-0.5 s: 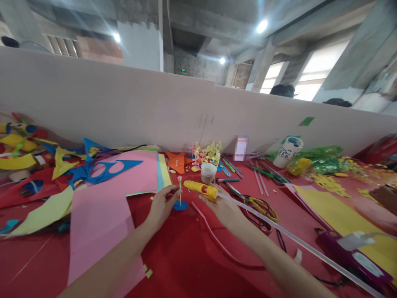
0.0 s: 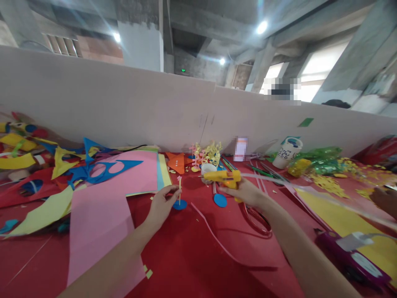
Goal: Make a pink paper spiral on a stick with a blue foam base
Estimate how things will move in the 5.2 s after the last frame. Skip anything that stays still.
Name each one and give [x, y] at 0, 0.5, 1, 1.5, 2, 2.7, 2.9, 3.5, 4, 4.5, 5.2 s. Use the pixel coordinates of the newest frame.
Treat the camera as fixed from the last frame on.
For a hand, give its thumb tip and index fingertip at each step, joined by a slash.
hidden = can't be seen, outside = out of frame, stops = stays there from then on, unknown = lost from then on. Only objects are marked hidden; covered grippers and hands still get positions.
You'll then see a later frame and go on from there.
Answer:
yellow hot glue gun: [225, 178] [231, 183] [237, 188] stops
long pink paper strip: [223, 249] [223, 249] [222, 246] [221, 235] [221, 237] [223, 241] [223, 241] [218, 240] [216, 241] [204, 237] [205, 235]
left hand: [181, 191]/[181, 191] [181, 191]/[181, 190] [181, 193]/[182, 191] [182, 193]/[182, 192] [184, 194]/[183, 192] [186, 196]/[185, 196] [188, 196]/[186, 198] [186, 197]/[185, 187] stops

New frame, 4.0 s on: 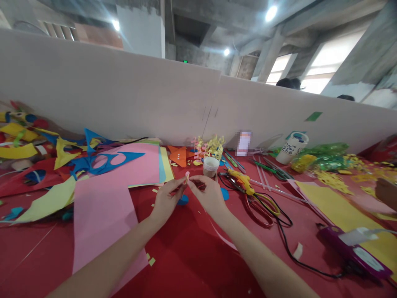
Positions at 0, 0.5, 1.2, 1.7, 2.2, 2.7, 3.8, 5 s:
long pink paper strip: [217, 232] [206, 228] [206, 226] [213, 227] [217, 233] [216, 234] [217, 232] [211, 211]
scissors with red and yellow handles: [255, 203] [255, 203] [255, 203] [255, 203] [255, 203] hidden [251, 201] [230, 229]
left hand: [185, 186]/[189, 180] [184, 187]/[190, 180] [186, 188]/[189, 182] [188, 190]/[188, 189] [188, 188]/[188, 183] [188, 189]/[189, 183] [190, 188]/[191, 181] [191, 186]/[189, 176]
right hand: [190, 182]/[187, 182] [191, 185]/[185, 182] [193, 181]/[190, 179] [191, 183]/[190, 183] [249, 191]/[248, 191] unknown

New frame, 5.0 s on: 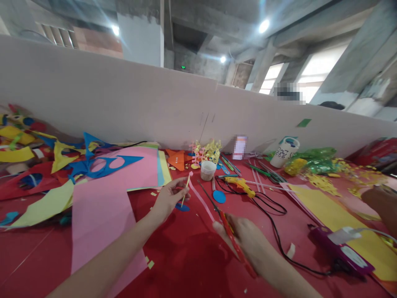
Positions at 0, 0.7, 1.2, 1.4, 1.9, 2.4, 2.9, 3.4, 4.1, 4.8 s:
wooden stick with round blue base: [185, 193] [188, 193] [185, 195] [183, 195] [182, 194] [182, 193] [180, 192] [186, 194] [190, 200] [189, 202]
long pink paper strip: [209, 213] [201, 204] [196, 201] [193, 201] [192, 199] [193, 200] [200, 204] [217, 219] [229, 239] [233, 246]
scissors with red and yellow handles: [227, 226] [208, 204] [203, 202] [201, 201] [201, 201] [201, 203] [213, 202] [247, 199] [253, 203] [253, 203]
left hand: [190, 189]/[188, 179] [191, 187]/[189, 180] [187, 188]/[188, 182] [186, 187]/[185, 181] [183, 188]/[181, 178] [183, 188]/[181, 177] [183, 185]/[180, 177] [189, 188]/[188, 180] [194, 194]/[193, 185] [192, 188]/[191, 188]
right hand: [215, 221]/[224, 233] [201, 209]/[218, 209] [197, 205]/[214, 205] [194, 205]/[211, 205] [195, 205]/[211, 208] [195, 206]/[209, 211] [208, 211]/[223, 209] [250, 200]/[251, 201] [196, 187]/[197, 184] [192, 190]/[192, 190]

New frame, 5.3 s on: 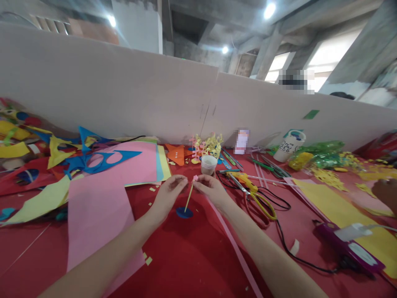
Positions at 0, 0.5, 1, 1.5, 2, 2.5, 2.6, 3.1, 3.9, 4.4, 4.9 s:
wooden stick with round blue base: [189, 198] [187, 197] [187, 195] [185, 194] [182, 193] [195, 202] [198, 204] [189, 190] [189, 192] [188, 188] [204, 206]
long pink paper strip: [231, 238] [229, 237] [228, 239] [226, 236] [224, 230] [189, 221] [190, 216] [183, 193] [199, 184] [200, 190] [202, 203]
left hand: [188, 181]/[187, 183] [190, 188]/[191, 184] [188, 189]/[190, 188] [188, 187]/[188, 182] [186, 186]/[187, 181] [199, 204]/[202, 201] [201, 207]/[205, 206] [191, 186]/[192, 183] [191, 187]/[194, 187] [192, 188]/[191, 185] [206, 208]/[212, 209]
right hand: [193, 183]/[195, 182] [192, 184]/[193, 182] [192, 185]/[192, 183] [192, 184]/[192, 183] [200, 192]/[187, 193] [201, 189]/[199, 188] [204, 189]/[202, 184] [208, 186]/[197, 174] [203, 192]/[199, 195] [213, 199]/[198, 206] [205, 190]/[205, 191]

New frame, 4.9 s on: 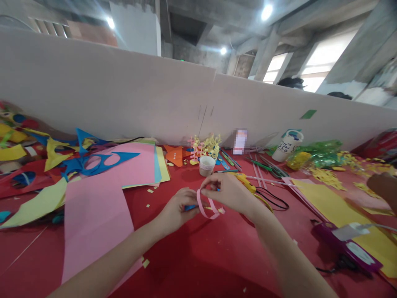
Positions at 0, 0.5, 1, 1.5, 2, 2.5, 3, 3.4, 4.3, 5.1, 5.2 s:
wooden stick with round blue base: [202, 208] [194, 196] [189, 192] [187, 190] [186, 190] [185, 188] [185, 189] [181, 186] stops
yellow hot glue gun: [245, 182] [245, 182] [245, 182] [245, 182] [243, 181] [241, 180] [262, 159] [243, 154] [206, 180] stops
long pink paper strip: [200, 204] [206, 195] [198, 182] [198, 184] [204, 185] [202, 184] [202, 186] [198, 182] [181, 172] stops
left hand: [203, 209]/[210, 210] [197, 194]/[199, 192] [192, 188]/[191, 186] [191, 188]/[192, 182] [189, 187]/[190, 187] [187, 186]/[187, 185] [187, 187]/[187, 185] [183, 183]/[182, 180] stops
right hand: [202, 191]/[202, 192] [209, 203]/[200, 184] [201, 185]/[198, 186] [200, 185]/[195, 187] [227, 169]/[225, 171] [243, 182]/[248, 187] [248, 171]/[252, 170] [234, 169]/[233, 167] [204, 190]/[199, 181] [204, 191]/[201, 184] [204, 191]/[201, 185]

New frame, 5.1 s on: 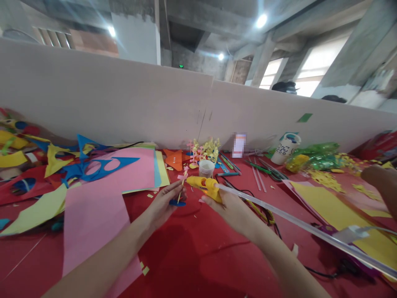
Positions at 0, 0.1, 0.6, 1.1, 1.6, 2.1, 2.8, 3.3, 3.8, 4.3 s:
wooden stick with round blue base: [180, 191] [180, 191] [180, 190] [180, 190] [184, 193] [185, 191] [195, 210] [195, 197] [190, 193] [187, 190]
yellow hot glue gun: [206, 185] [206, 185] [234, 167] [246, 166] hidden hidden [244, 186] stops
long pink paper strip: [181, 177] [181, 177] [198, 186] [196, 189] [195, 195] [195, 192] [182, 190] [202, 189] [197, 185] [197, 187]
left hand: [182, 187]/[183, 182] [182, 187]/[183, 182] [181, 186]/[181, 181] [181, 185]/[178, 181] [186, 190]/[185, 188] [186, 191]/[184, 187] [197, 211]/[199, 207] [195, 200]/[193, 198] [192, 195]/[190, 190] [188, 190]/[187, 187]
right hand: [204, 195]/[201, 188] [204, 195]/[201, 189] [228, 177]/[232, 190] [240, 173]/[238, 177] unknown

